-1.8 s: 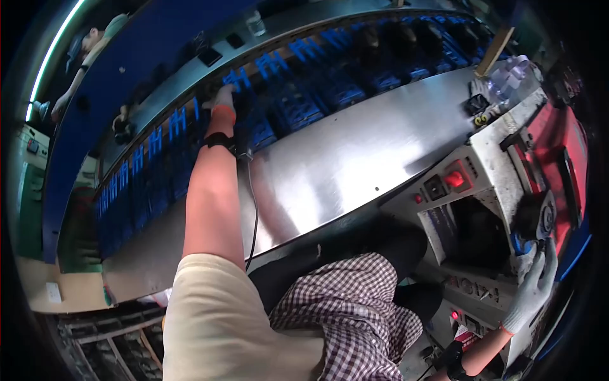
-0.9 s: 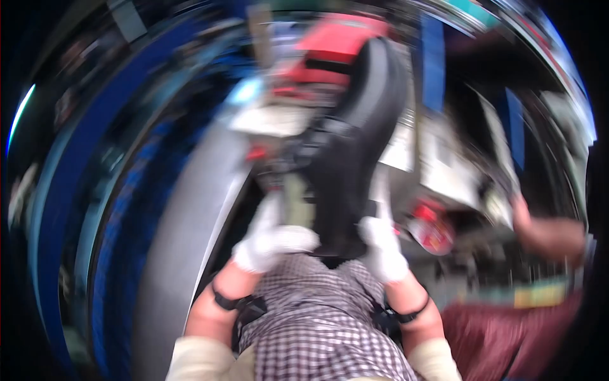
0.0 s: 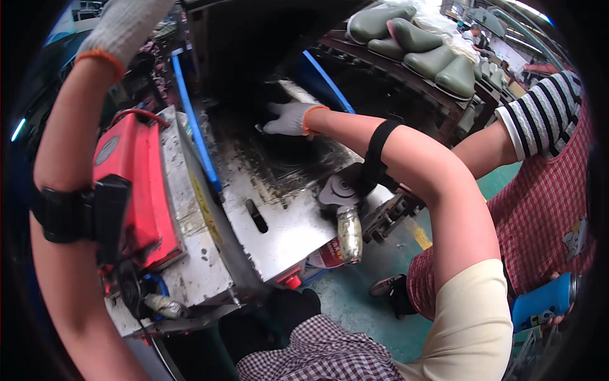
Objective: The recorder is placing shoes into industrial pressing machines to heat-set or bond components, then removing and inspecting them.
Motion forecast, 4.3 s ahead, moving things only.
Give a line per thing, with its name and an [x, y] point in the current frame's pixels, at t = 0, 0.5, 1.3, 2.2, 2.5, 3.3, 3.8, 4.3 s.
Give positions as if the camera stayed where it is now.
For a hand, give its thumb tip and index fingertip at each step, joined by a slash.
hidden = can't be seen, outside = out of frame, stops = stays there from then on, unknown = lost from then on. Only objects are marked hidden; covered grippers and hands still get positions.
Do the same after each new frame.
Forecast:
red press lid with black handle: [252, 29] [274, 4] [296, 102] [277, 105] [279, 109] [270, 110] [267, 106] [264, 107]
press locking lever with taped handle: [346, 211] [346, 211] [345, 203] [336, 183] [354, 172] [381, 193] stops
left hand: outside outside [271, 125]/[296, 82] [277, 160]/[294, 124] [282, 160]/[299, 125] [141, 241]/[128, 215] [144, 225]/[131, 225] [139, 222]/[128, 227]
right hand: [267, 128]/[274, 109] [270, 143]/[277, 115] [330, 250]/[327, 227] [337, 220]/[331, 206] [378, 155]/[377, 140] [315, 138]/[311, 131] stops

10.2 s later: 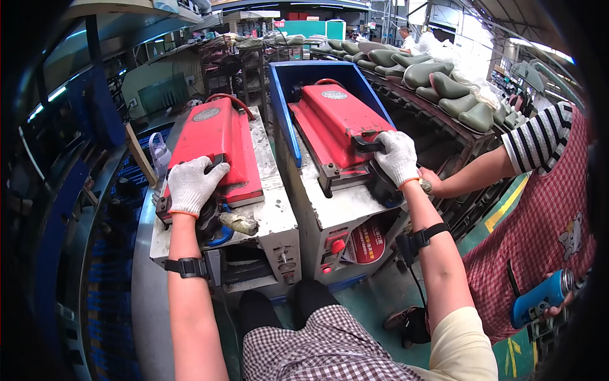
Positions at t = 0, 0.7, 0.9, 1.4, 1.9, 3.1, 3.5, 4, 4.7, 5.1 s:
black leather shoe on green last: hidden hidden hidden hidden hidden hidden hidden [210, 159] [247, 204] [268, 276]
red press lid with black handle: [215, 142] [215, 142] [215, 142] [214, 143] [215, 144] [202, 149] [202, 147] [197, 79] [172, 106] [172, 106]
press locking lever with taped handle: [227, 220] [227, 220] [227, 220] [227, 220] [227, 220] [200, 223] [191, 233] stops
right hand: [378, 148]/[380, 144] [378, 148]/[379, 143] [378, 148]/[379, 143] [378, 149]/[379, 144] [381, 150]/[380, 143] [217, 242]/[208, 229] [201, 253]/[190, 240] [198, 169]/[209, 142] [310, 219]/[284, 191] [322, 286]/[299, 272]

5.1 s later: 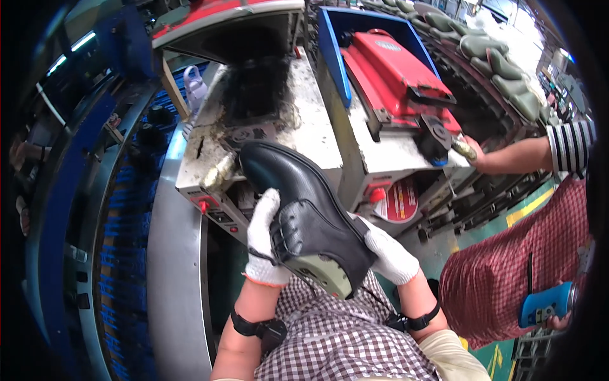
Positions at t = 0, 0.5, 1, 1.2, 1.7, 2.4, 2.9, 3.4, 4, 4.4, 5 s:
black leather shoe on green last: [306, 214] [343, 200] [340, 197] [336, 194] [178, 240] hidden hidden hidden hidden hidden hidden
left hand: [269, 191]/[292, 194] [289, 199]/[307, 175] [342, 232]/[302, 175] [344, 244]/[299, 173] [172, 279]/[189, 235] [120, 208]/[111, 209] [156, 199]/[140, 192] [167, 168]/[160, 158] [168, 190]/[169, 184] [169, 185]/[169, 174] [178, 172]/[177, 163]
right hand: [364, 232]/[337, 215] [368, 227]/[331, 239] [369, 224]/[334, 238] [362, 228]/[331, 234] [240, 284]/[219, 217] [306, 161]/[304, 151] [305, 163]/[305, 152] [312, 284]/[311, 280] [297, 333]/[300, 335] [288, 310]/[292, 312] [315, 178]/[313, 170]

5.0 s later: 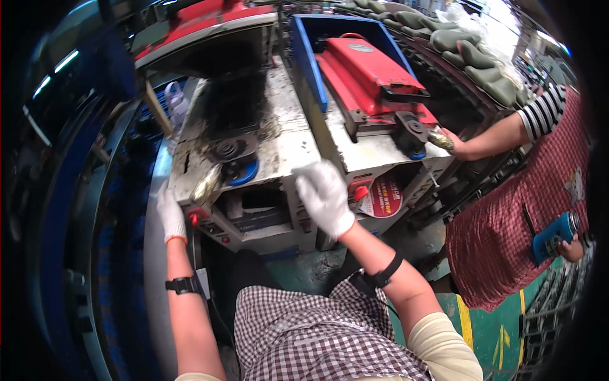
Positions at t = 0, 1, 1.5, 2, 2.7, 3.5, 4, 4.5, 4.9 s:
black leather shoe on green last: hidden hidden hidden hidden hidden hidden hidden [134, 266] [175, 150]
left hand: [166, 189]/[164, 181] [197, 209]/[179, 187] [215, 182]/[208, 167] [215, 174]/[210, 165] [188, 228]/[175, 210] [109, 308]/[106, 316] [128, 269]/[119, 268] [125, 257]/[130, 232] [144, 165]/[165, 147]
right hand: [298, 181]/[295, 174] [277, 146]/[280, 139] [247, 143]/[244, 134] [177, 257]/[170, 245] [234, 153]/[235, 141] [270, 156]/[270, 146] [262, 157]/[266, 152] [235, 171]/[224, 156] [194, 151]/[197, 120]

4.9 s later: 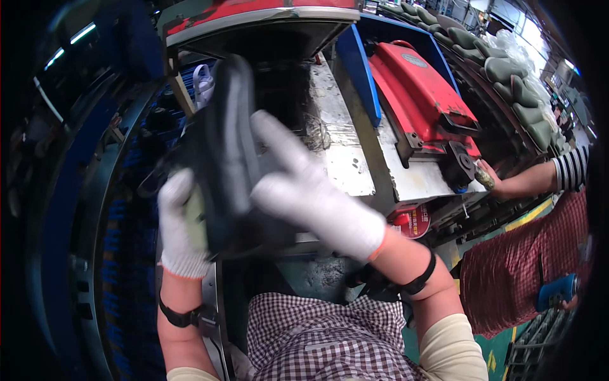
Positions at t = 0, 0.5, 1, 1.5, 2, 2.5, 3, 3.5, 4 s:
black leather shoe on green last: [228, 162] [285, 104] [280, 109] hidden hidden hidden hidden hidden hidden
red press lid with black handle: [262, 19] [290, 16] [286, 30] [285, 84] [288, 88] [292, 89] [300, 91] stops
red press lid with black handle: [426, 92] [426, 92] [426, 92] [426, 92] [426, 92] [426, 92] [431, 100] [450, 89] [469, 39]
press locking lever with taped handle: [271, 183] [271, 183] [271, 183] [271, 183] [279, 191] [319, 172] stops
press locking lever with taped handle: [475, 171] [475, 171] [475, 171] [475, 171] [475, 171] [472, 170] [469, 174] [469, 184] [469, 184]
left hand: [184, 174]/[211, 151] outside outside [306, 107]/[288, 118] [301, 124]/[287, 131] [299, 99]/[290, 106] [421, 172]/[428, 144] [442, 125]/[458, 101] [461, 39]/[463, 5]
right hand: [264, 178]/[258, 126] [282, 85]/[294, 75] [258, 102]/[281, 93] [268, 224]/[252, 224] [273, 193]/[256, 199] [480, 164]/[480, 155] [476, 176]/[475, 174] [465, 161]/[466, 148] [415, 124]/[428, 104]

